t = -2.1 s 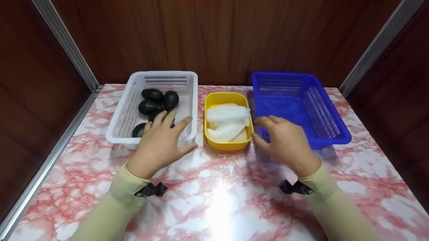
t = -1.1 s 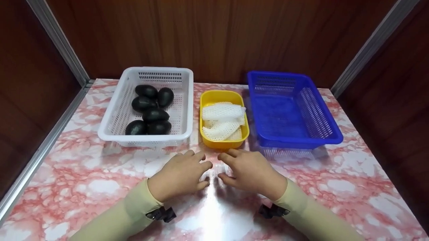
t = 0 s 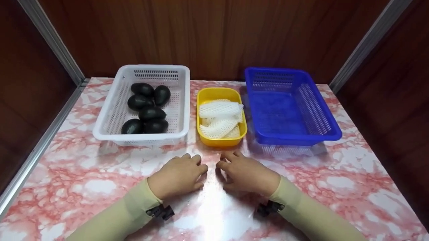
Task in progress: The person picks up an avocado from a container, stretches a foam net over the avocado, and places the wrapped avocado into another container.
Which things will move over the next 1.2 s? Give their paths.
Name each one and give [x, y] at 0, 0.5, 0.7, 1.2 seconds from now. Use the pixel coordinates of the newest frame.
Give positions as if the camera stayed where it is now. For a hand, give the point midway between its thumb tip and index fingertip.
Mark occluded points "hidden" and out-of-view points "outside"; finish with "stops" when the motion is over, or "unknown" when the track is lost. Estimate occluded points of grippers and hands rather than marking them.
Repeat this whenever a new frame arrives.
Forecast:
left hand: [207, 175] [207, 141] [191, 113] unknown

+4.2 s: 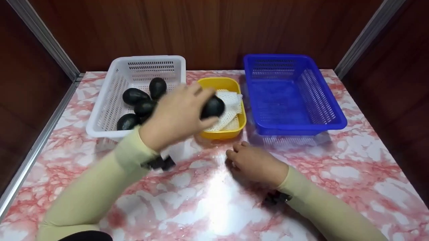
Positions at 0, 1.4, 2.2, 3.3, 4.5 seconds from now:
dark green avocado: [211, 107] [233, 165] stops
left hand: [220, 104] [239, 164] [238, 163] [239, 118] [222, 100]
right hand: [234, 162] [252, 160] [252, 159] [258, 160] [257, 160]

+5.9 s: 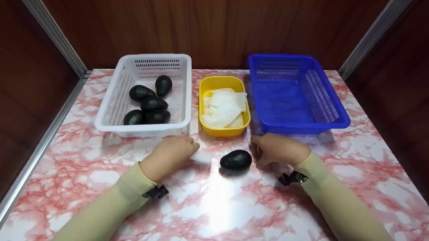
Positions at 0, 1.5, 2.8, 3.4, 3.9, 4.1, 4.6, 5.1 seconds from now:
dark green avocado: [236, 160] [236, 160] [231, 156] [218, 160] stops
white foam net sleeve: hidden [198, 167] [204, 164] stops
left hand: [193, 152] [202, 156] [207, 161] [209, 161] [207, 164] [212, 163] [221, 162] [213, 165]
right hand: [260, 157] [259, 157] [237, 156] [221, 158] [222, 158] [222, 157] [225, 157] [226, 159]

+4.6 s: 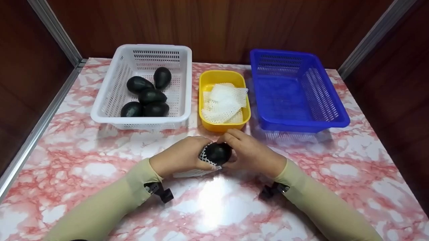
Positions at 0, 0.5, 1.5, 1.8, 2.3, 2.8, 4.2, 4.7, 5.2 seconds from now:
white foam net sleeve: [205, 157] [203, 158] [207, 160] [209, 158] [210, 160] [213, 157] [211, 157] [219, 153] [218, 156]
left hand: [220, 158] [212, 160] [217, 156] [218, 160] [211, 158] [221, 157] [198, 164] [209, 161] [202, 159]
right hand: [224, 152] [225, 155] [224, 156] [224, 155] [228, 155] [228, 152] [219, 154] [230, 150] [219, 160]

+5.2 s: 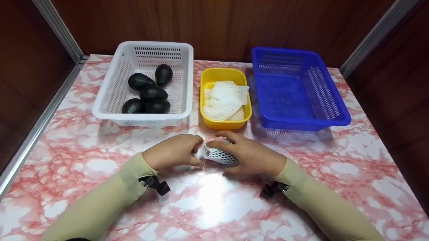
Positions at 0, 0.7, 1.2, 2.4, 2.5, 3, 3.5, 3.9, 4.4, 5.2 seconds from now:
dark green avocado: [223, 153] [222, 152] [238, 117] [238, 116] [240, 115] [229, 133] [234, 126] [278, 91] [276, 97] [276, 107]
white foam net sleeve: [219, 153] [217, 153] [237, 117] [238, 116] [240, 115] [224, 132] [229, 124] [275, 87] [273, 95] [273, 105]
right hand: [219, 157] [220, 154] [246, 110] [247, 108] [249, 108] [236, 134] [241, 127] [281, 90] [277, 95] [273, 100]

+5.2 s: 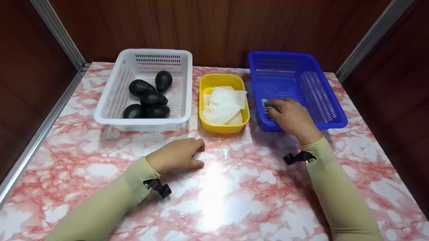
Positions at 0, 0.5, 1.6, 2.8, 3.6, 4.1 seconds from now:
left hand: [206, 156] [206, 156] [206, 156] [205, 157] [208, 137] [183, 73]
right hand: [270, 104] [273, 103] [244, 117] [233, 169] stops

